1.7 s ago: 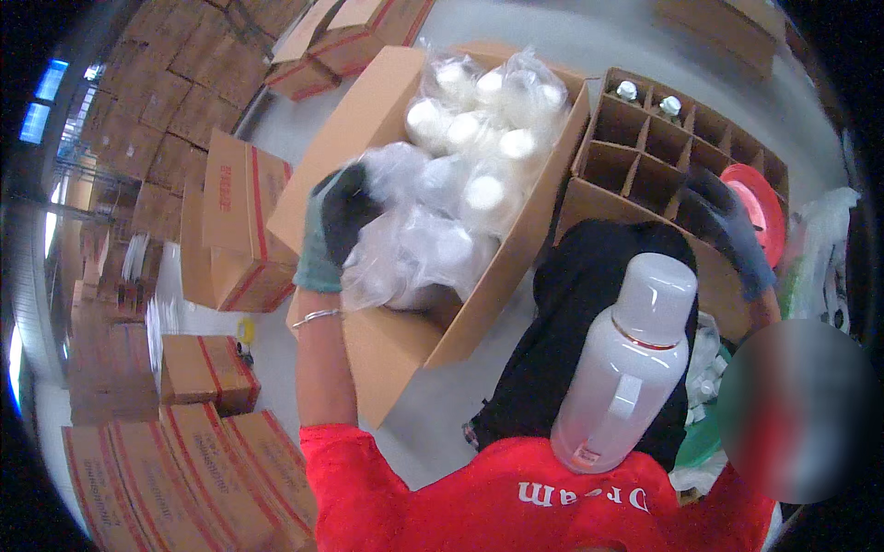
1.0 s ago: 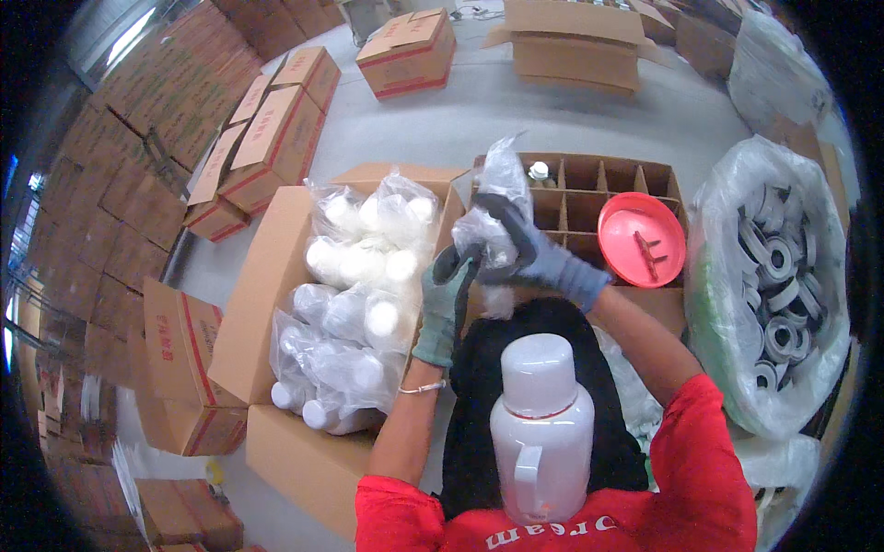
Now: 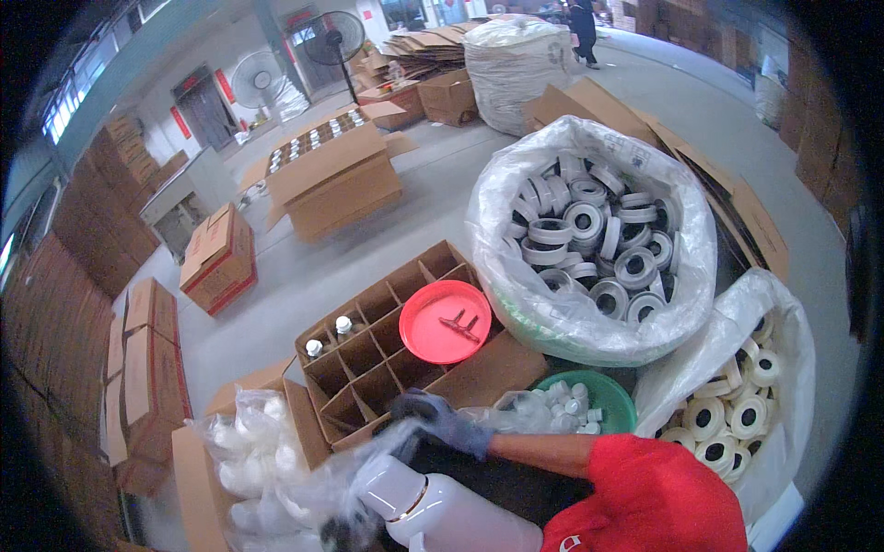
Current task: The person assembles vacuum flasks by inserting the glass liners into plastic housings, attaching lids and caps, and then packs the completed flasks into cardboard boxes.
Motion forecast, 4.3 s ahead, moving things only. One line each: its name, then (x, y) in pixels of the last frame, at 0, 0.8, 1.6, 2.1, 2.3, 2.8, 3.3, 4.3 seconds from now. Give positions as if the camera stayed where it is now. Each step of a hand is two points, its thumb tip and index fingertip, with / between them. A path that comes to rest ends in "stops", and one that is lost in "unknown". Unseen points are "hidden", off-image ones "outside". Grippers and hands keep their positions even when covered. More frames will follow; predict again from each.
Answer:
white vacuum flask with cup lid: (449, 517) (444, 536) outside outside outside stops
clear plastic bag: (338, 483) (423, 531) outside outside outside stops
white flask housing with handle: hidden hidden hidden outside outside outside (242, 551) (216, 485)
white cup lid: hidden hidden hidden hidden outside (337, 548) (399, 412) (448, 337)
left hand: (347, 524)/(338, 520) outside outside outside outside outside (323, 530)/(272, 511) (156, 488)/(155, 479)
right hand: (402, 433)/(394, 419) (568, 530)/(549, 527) outside outside outside (266, 508)/(261, 536) (406, 423)/(390, 371) (390, 368)/(383, 340)

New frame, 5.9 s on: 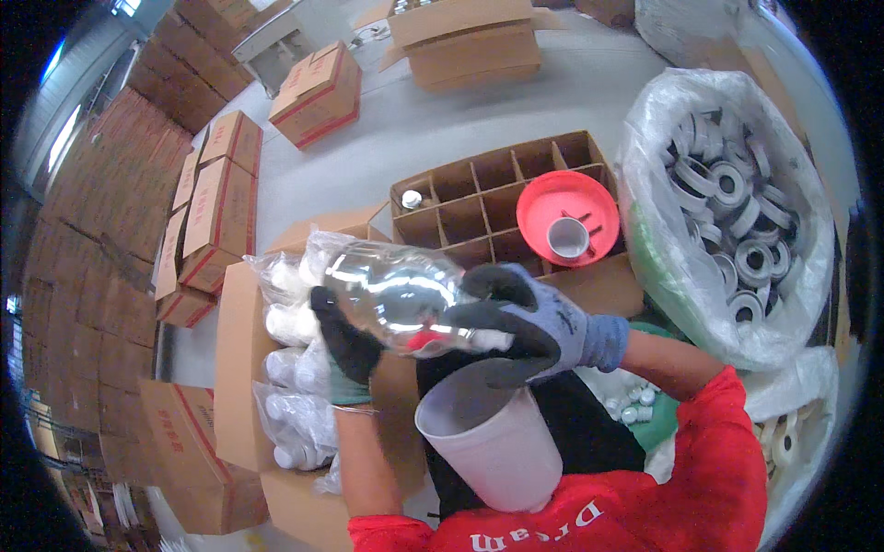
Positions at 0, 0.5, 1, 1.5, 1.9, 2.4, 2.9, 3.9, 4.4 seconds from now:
white flask housing with handle: (495, 442) (461, 492) (434, 486) (443, 432) (520, 442) (519, 447) (531, 454) (489, 463) (491, 475)
silver glass liner: (403, 297) (383, 458) (468, 461) (494, 406) (465, 412) (491, 418) (504, 430) hidden hidden
gray threaded base ring: hidden hidden hidden hidden hidden hidden (491, 305) (466, 407) (476, 419)
left hand: (372, 311)/(342, 281) (362, 470)/(373, 448) (385, 469)/(406, 455) (382, 442)/(380, 413) (455, 429)/(486, 380) (478, 443)/(487, 391) (516, 375)/(511, 306) (461, 446)/(452, 387) (425, 424)/(434, 381)
right hand: (491, 377)/(458, 310) (572, 533)/(543, 504) (493, 532)/(437, 454) (499, 489)/(500, 381) (594, 431)/(578, 391) (710, 307)/(727, 292) (543, 319)/(518, 289) (499, 393)/(474, 373) (510, 441)/(477, 400)

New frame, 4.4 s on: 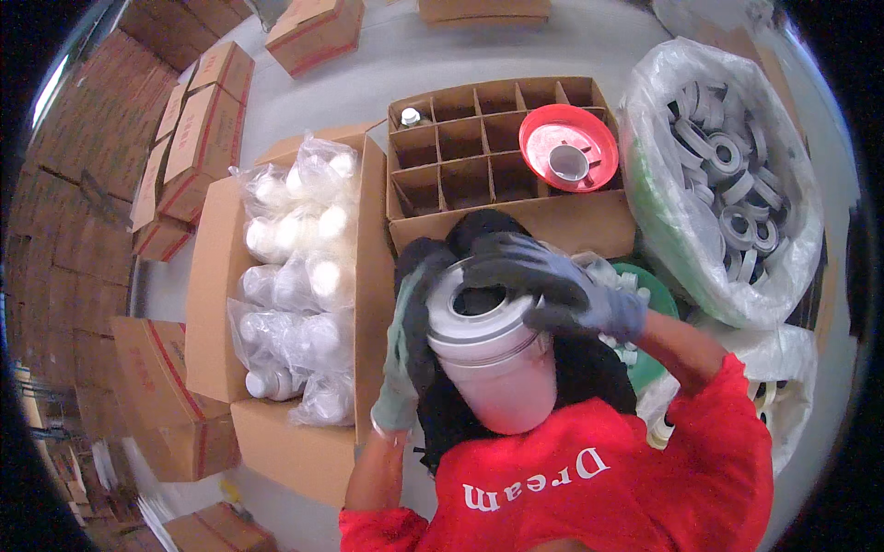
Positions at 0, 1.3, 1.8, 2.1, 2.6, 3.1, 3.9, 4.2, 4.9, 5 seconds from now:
white flask housing with handle: (500, 370) (555, 333) (552, 296) (543, 347) (554, 322) (551, 338) (418, 304) (350, 253) (371, 241) (355, 247)
white cup lid: (568, 164) (568, 164) (568, 164) (568, 164) (568, 164) (568, 164) (575, 159) (560, 162) (519, 241) (513, 258)
gray threaded base ring: (481, 306) (619, 263) (620, 261) (619, 255) (614, 241) (600, 253) hidden hidden hidden hidden
left hand: (423, 313)/(432, 271) (473, 304)/(476, 300) (500, 330)/(500, 307) (457, 325)/(458, 309) (451, 330)/(452, 314) (472, 354)/(473, 337) (393, 361)/(376, 335) (408, 301)/(390, 291) (353, 298)/(371, 304) (335, 307)/(360, 275)
right hand: (522, 327)/(485, 279) (617, 296)/(588, 230) (606, 243)/(574, 238) (582, 265)/(555, 219) (610, 276)/(572, 208) (607, 313)/(550, 228) (537, 189)/(540, 171) (565, 170)/(564, 158) (526, 245)/(516, 207) (552, 272)/(524, 269)

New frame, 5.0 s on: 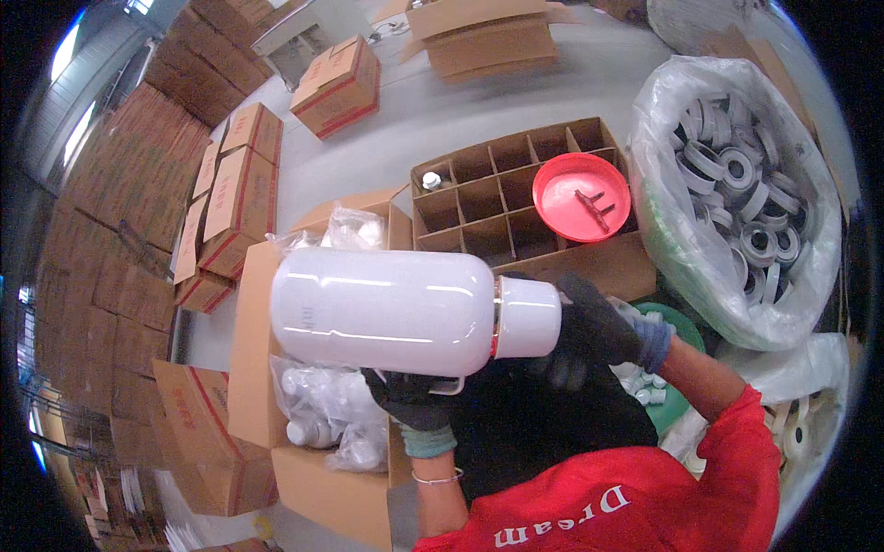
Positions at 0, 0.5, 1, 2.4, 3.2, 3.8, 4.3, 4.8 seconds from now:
white flask housing with handle: (384, 312) (441, 368) (534, 428) (511, 427) stops
white cup lid: (526, 317) (538, 438) hidden (448, 368) (472, 363) stops
gray threaded base ring: hidden (382, 311) (547, 383) hidden hidden hidden hidden hidden
dark red pronged wrench: (594, 208) (589, 201) (587, 232) (595, 206) stops
clear plastic bag: (596, 324) (596, 324) (596, 324) (596, 324) (569, 294) (464, 281) (448, 383) (502, 348)
left hand: (366, 367)/(388, 338) (420, 405)/(408, 387) (462, 405)/(470, 389) (523, 496)/(535, 475) (511, 294)/(508, 271) (413, 346)/(416, 322) (494, 503)/(508, 457) (492, 473)/(499, 438)
right hand: (558, 332)/(536, 328) (576, 219)/(581, 203) (581, 243)/(571, 244) (591, 198)/(602, 195) (573, 248)/(571, 253) (531, 301)/(518, 276) (557, 366)/(547, 330) (595, 425)/(565, 410)

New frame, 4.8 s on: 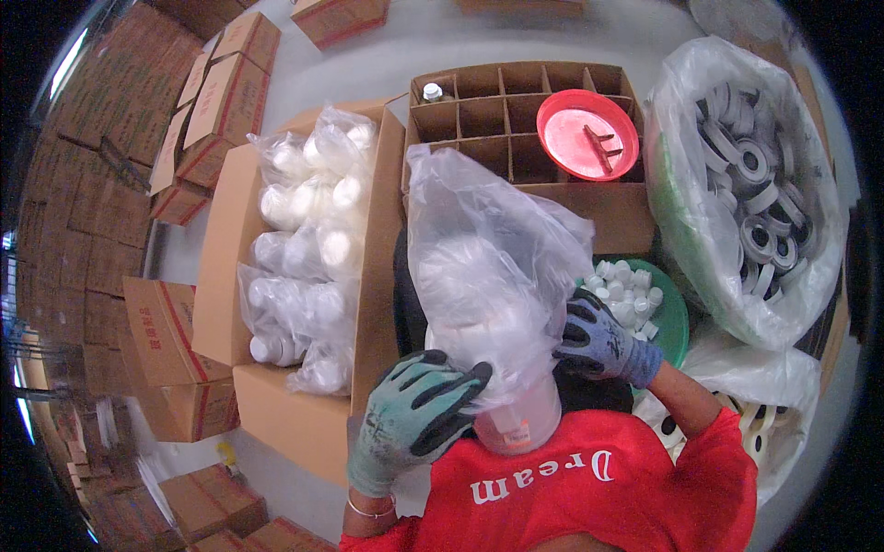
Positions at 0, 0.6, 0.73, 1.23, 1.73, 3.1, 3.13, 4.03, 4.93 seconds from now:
white flask housing with handle: (500, 370) (504, 359) (462, 367) (260, 390) (313, 355) hidden hidden hidden (286, 369)
white cup lid: (463, 283) (447, 281) (379, 306) (278, 328) (306, 356) hidden hidden hidden hidden
clear plastic bag: (490, 269) (493, 306) (438, 356) (255, 388) (307, 358) hidden hidden hidden (283, 369)
white flask housing with handle: (279, 348) (279, 348) (279, 348) (279, 348) (279, 348) (239, 293) (242, 274) (431, 323) (487, 338)
white cup lid: (262, 348) (262, 348) (262, 348) (262, 348) (262, 348) (234, 377) (250, 371) (621, 176) (575, 143)
left hand: (469, 412)/(482, 371) (469, 381)/(440, 362) (404, 402)/(390, 387) (289, 420)/(291, 412) (283, 372)/(278, 366) (191, 314)/(188, 297) (196, 312)/(197, 297) (413, 326)/(426, 275) (410, 170)/(421, 169)
right hand: (576, 373)/(549, 351) (590, 421)/(573, 407) (564, 428)/(560, 414) (386, 361)/(367, 346) (433, 302)/(412, 286) (399, 323)/(375, 300) (396, 325)/(373, 297) (608, 207)/(627, 150) (426, 106)/(421, 90)

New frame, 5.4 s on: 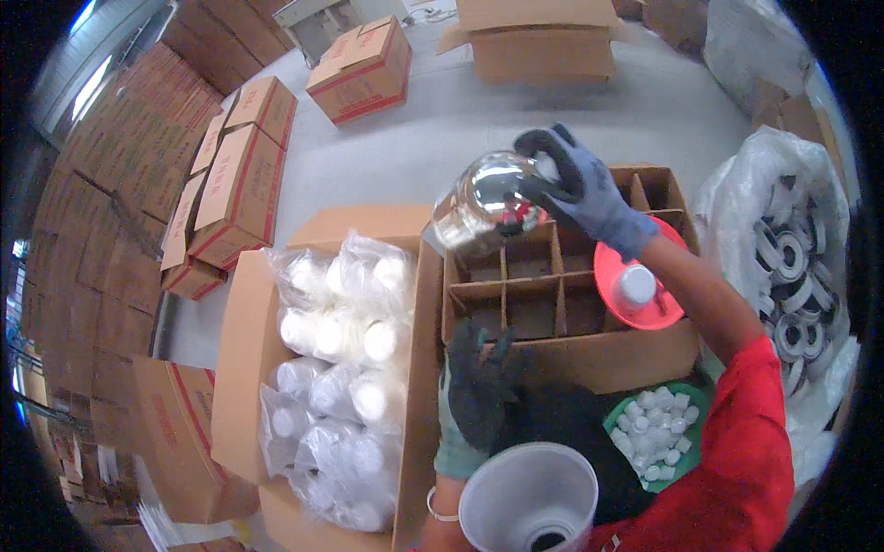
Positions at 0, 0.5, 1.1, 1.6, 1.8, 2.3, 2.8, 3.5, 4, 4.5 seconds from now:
white flask housing with handle: (530, 504) (530, 504) outside (477, 488) (482, 487) (492, 508) (560, 528) (572, 530) (572, 538) (572, 538)
silver glass liner: (490, 203) (489, 462) outside (541, 496) (537, 495) (551, 511) (565, 526) (568, 527) (575, 536) (575, 536)
gray threaded base ring: hidden hidden hidden hidden hidden hidden hidden hidden (703, 288) (606, 426)
left hand: (492, 358)/(495, 331) (379, 400)/(384, 345) (434, 532)/(429, 505) (451, 485)/(444, 465) (446, 477)/(440, 457) (461, 491)/(458, 446) (546, 516)/(530, 498) (553, 497)/(548, 475) (606, 423)/(602, 369) (593, 479)/(575, 434)
right hand: (531, 191)/(536, 153) (606, 493)/(608, 446) outside outside/(578, 537) outside/(597, 525) (588, 547)/(602, 503) (655, 381)/(662, 363) (745, 364)/(757, 354) (751, 304)/(761, 263) (607, 436)/(585, 394)

